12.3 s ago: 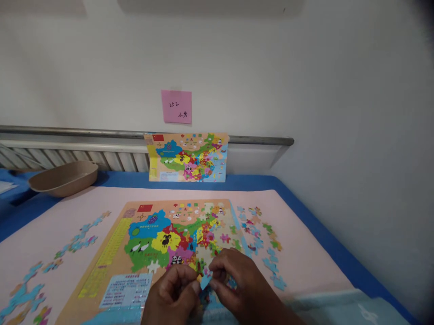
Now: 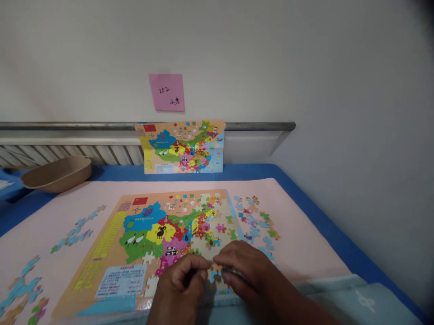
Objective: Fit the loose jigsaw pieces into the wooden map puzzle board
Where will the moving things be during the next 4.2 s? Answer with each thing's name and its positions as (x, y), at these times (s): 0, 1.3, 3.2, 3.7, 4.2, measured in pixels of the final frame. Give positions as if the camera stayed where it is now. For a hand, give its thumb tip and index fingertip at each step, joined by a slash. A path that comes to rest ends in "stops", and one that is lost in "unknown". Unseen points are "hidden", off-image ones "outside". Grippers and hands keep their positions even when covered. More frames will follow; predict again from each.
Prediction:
right hand: (224, 273)/(213, 269) (221, 278)/(222, 282) (236, 246)/(236, 253) (226, 269)/(225, 273) (223, 271)/(225, 276)

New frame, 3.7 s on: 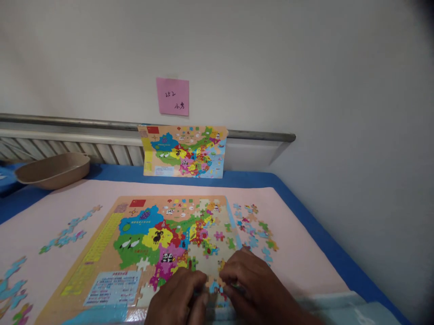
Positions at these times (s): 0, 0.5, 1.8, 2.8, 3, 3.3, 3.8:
orange and blue jigsaw piece: (216, 286) (213, 287) (213, 300) (209, 282) (209, 282) (212, 278) (213, 284)
right hand: (224, 282)/(223, 286) (222, 284)/(223, 289) (218, 306)/(209, 297) (222, 286)/(219, 292) (223, 285)/(220, 291) (226, 277)/(225, 288) (224, 276)/(222, 283)

